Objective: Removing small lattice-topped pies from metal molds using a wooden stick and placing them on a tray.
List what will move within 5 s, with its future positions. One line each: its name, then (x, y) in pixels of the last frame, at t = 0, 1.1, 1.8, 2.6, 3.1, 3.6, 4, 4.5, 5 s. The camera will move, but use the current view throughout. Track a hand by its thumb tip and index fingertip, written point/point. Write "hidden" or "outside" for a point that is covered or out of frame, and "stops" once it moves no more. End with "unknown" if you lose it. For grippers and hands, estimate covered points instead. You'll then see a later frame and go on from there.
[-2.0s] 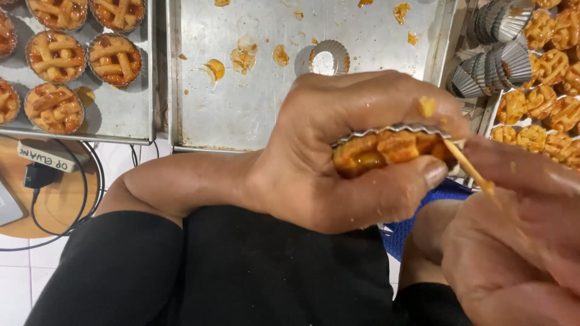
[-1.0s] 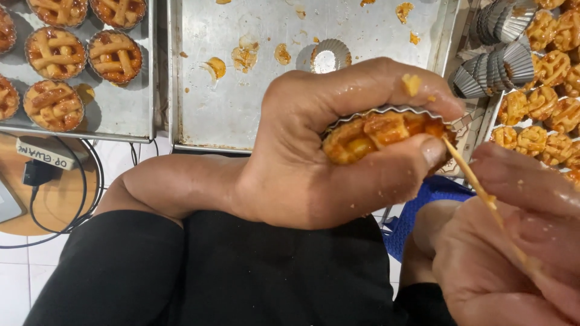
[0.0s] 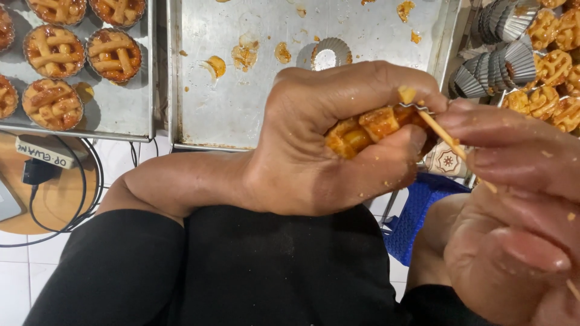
small lattice-topped pie: (373, 129) (378, 145) (375, 148) (378, 153) (379, 157) (376, 157) (374, 150) (365, 146) (368, 147)
fluted metal pie mold: (410, 108) (398, 121) (403, 123) (404, 133) (411, 141) (408, 140) (405, 132) stops
thin wooden stick: (489, 186) (507, 194) (494, 180) (487, 211) (487, 211) (486, 207) (490, 200) (486, 193) (482, 200)
left hand: (422, 131)/(443, 103) (415, 150)/(436, 125) (413, 163)/(439, 121) (423, 167)/(444, 134) (432, 174)/(455, 140) (425, 168)/(450, 137) (421, 170)/(450, 132) (416, 153)/(448, 128) (415, 158)/(451, 131)
right hand: (549, 249)/(482, 163) outside/(528, 191) (558, 194)/(497, 165) (560, 317)/(516, 223) (553, 324)/(517, 229) (556, 322)/(510, 218) (556, 306)/(502, 208) (568, 296)/(510, 214) (550, 311)/(506, 238)

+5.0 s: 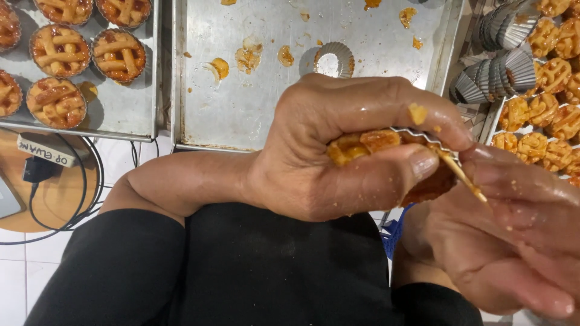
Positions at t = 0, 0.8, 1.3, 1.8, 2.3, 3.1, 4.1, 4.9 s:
small lattice-topped pie: (379, 148) (398, 170) (398, 154) (404, 111) (463, 87) (482, 105) (510, 140) (503, 144)
fluted metal pie mold: (417, 135) (426, 126) (400, 125) (407, 73) (525, 56) (525, 77) outside (560, 125)
thin wooden stick: (488, 203) (493, 210) (470, 178) (504, 167) (575, 79) (565, 72) outside (579, 189)
left hand: (425, 159)/(461, 133) (402, 127)/(452, 126) (380, 154)/(443, 122) (369, 97)/(458, 60) (471, 97)/(568, 10) (496, 130)/(554, 16) (525, 134)/outside (502, 191)/outside
right hand: (554, 312)/(511, 239) (557, 320)/(513, 224) (573, 281)/(498, 193) (528, 203)/(543, 158) (485, 102)/(486, 46) (485, 92)/(482, 43) (505, 134)/(506, 67) (506, 139)/(520, 81)

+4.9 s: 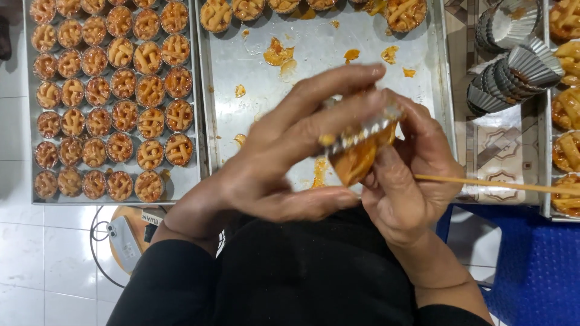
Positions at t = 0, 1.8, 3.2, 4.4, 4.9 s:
small lattice-topped pie: (361, 156) (331, 222) (335, 227) (333, 230) (331, 226)
fluted metal pie mold: (358, 134) (318, 176) (318, 186) (314, 188) (312, 184)
thin wooden stick: (489, 184) (491, 214) (407, 190) (463, 199) (416, 195)
left hand: (353, 196)/(368, 98) (286, 273)/(362, 157) (293, 280)/(372, 163) (285, 277)/(378, 165) (286, 277)/(375, 163)
right hand: (386, 149)/(393, 97) (513, 238)/(481, 218) (469, 224)/(420, 199) (532, 216)/(518, 200) (531, 289)/(451, 221)

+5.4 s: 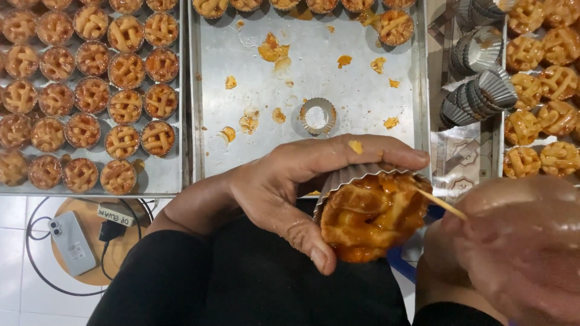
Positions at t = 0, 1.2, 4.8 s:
small lattice-topped pie: (372, 217) (370, 217) (363, 204)
fluted metal pie mold: (353, 176) (346, 179) (318, 180)
thin wooden stick: (449, 207) (434, 217) hidden
left hand: (328, 264)/(413, 156) (325, 264)/(409, 160) (336, 259)/(390, 148)
right hand: (469, 208)/(442, 199) (481, 261)/(445, 218) outside/(557, 177)

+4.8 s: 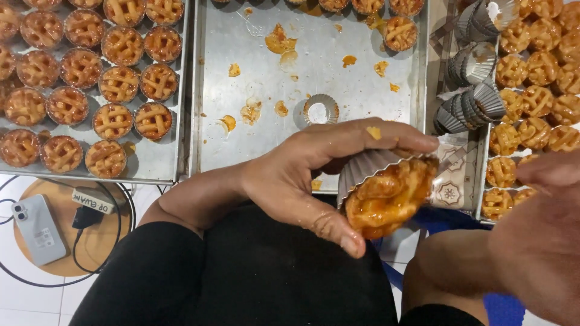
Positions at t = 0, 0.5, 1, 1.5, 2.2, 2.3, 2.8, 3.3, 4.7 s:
small lattice-topped pie: (390, 197) (402, 150) (409, 145) (416, 141) (393, 147) (391, 147) (367, 132) (364, 137) (363, 177)
fluted metal pie mold: (368, 168) (397, 142) (400, 140) (399, 130) (325, 117) (313, 118) (268, 54) stops
thin wooden stick: hidden (501, 97) (487, 109) (517, 119) (503, 138) (498, 142) (473, 172) hidden (358, 90)
left hand: (357, 251)/(422, 145) (390, 196)/(427, 103) (391, 159)/(440, 102) (402, 190)/(427, 92) (304, 120)/(319, 105) (305, 116)/(313, 99) (354, 147)/(362, 107) (347, 155)/(357, 118) (350, 186)/(378, 169)
right hand: outside/(548, 185) (422, 146)/(418, 114) (422, 150)/(420, 121) (433, 162)/(430, 115) (416, 167)/(417, 124) (412, 166)/(419, 126) (377, 156)/(393, 121) (412, 129)/(414, 112) (385, 160)/(386, 161)

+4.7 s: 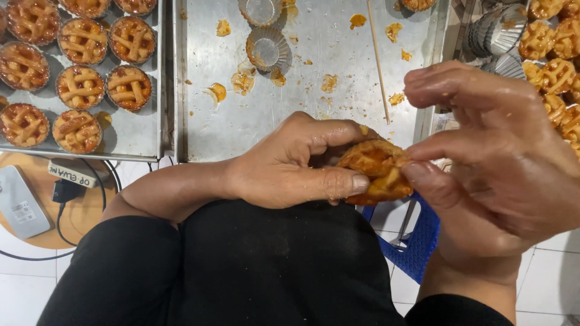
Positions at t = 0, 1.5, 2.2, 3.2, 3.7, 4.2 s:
small lattice-topped pie: (377, 170) (373, 182) (372, 188) (366, 168) (378, 141) (388, 123)
left hand: (361, 182)/(392, 159) (357, 194)/(386, 167) (357, 197)/(372, 186) (360, 185)/(385, 156) (360, 165)/(385, 116) (380, 123)/(385, 110)
right hand: (406, 153)/(407, 152) (404, 167)/(399, 164) (407, 168)/(397, 162) (404, 162)/(394, 164) (453, 145)/(471, 138) (355, 144)/(425, 92)

